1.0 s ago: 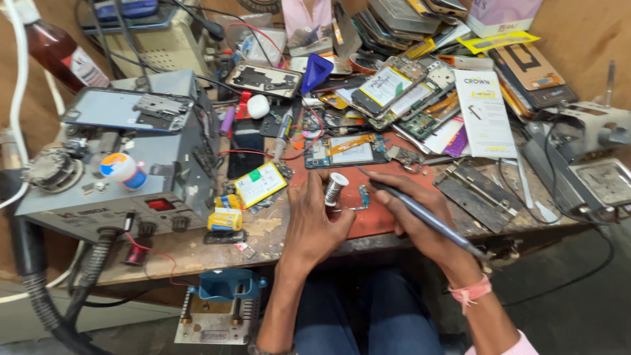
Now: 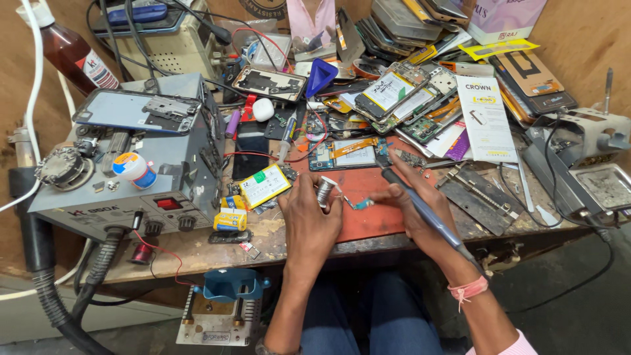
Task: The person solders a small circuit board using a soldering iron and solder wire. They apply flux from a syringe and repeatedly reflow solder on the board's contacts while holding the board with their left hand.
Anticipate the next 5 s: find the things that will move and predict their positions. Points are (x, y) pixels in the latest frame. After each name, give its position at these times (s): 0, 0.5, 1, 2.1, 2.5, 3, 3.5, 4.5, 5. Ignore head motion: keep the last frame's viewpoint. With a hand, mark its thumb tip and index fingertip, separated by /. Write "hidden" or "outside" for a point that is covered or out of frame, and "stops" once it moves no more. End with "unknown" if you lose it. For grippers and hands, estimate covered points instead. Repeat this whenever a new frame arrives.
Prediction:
blue-grey soldering iron: (426, 211) (429, 212) (432, 213) (438, 217) (437, 220) (452, 208) (441, 214) (453, 212) (453, 212)
solder wire spool: (324, 191) (339, 200) (334, 197) (328, 194) (331, 195) (333, 184) (339, 190) (318, 188) (330, 191)
left hand: (338, 197)/(322, 184) (348, 205)/(329, 187) (342, 201)/(333, 188) (354, 202)/(329, 187) (356, 204)/(331, 188) (337, 194)/(330, 179) (350, 206)/(339, 183) (331, 193)/(323, 184) (348, 206)/(331, 187)
right hand: (389, 184)/(392, 151) (398, 181)/(395, 153) (397, 181)/(396, 155) (399, 184)/(396, 166) (396, 188)/(395, 168) (419, 179)/(409, 174) (394, 197)/(396, 178) (414, 189)/(405, 179) (413, 190)/(408, 176)

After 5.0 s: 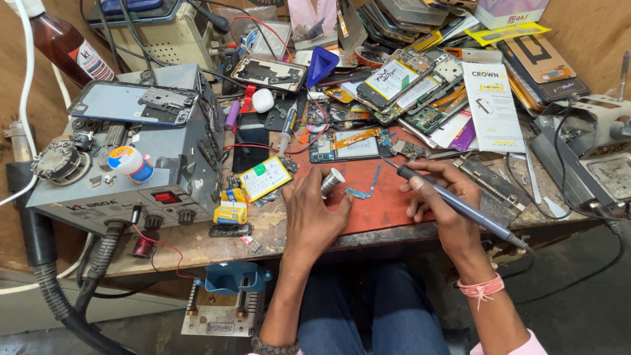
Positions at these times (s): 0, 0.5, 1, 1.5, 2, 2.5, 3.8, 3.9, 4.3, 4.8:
blue-grey soldering iron: (456, 203) (459, 195) (425, 208) (418, 209) (418, 209) (421, 210) (449, 209) stops
solder wire spool: (330, 182) (342, 175) (358, 184) (364, 189) (359, 185) (359, 188) (338, 182) (339, 182) (342, 184) (346, 185)
left hand: (349, 198)/(331, 178) (343, 184)/(339, 168) (355, 196)/(359, 176) (362, 205)/(362, 185) (351, 192)/(358, 175) (362, 204)/(360, 183) (347, 192)/(333, 172) (347, 193)/(335, 173) (350, 195)/(338, 173) (353, 197)/(342, 174)
right hand: (416, 181)/(410, 167) (415, 175)/(407, 165) (379, 202)/(380, 179) (385, 193)/(388, 184) (376, 204)/(378, 187) (380, 194)/(382, 185) (405, 194)/(401, 183) (401, 198)/(402, 187) (394, 205)/(399, 198) (398, 202)/(407, 199)

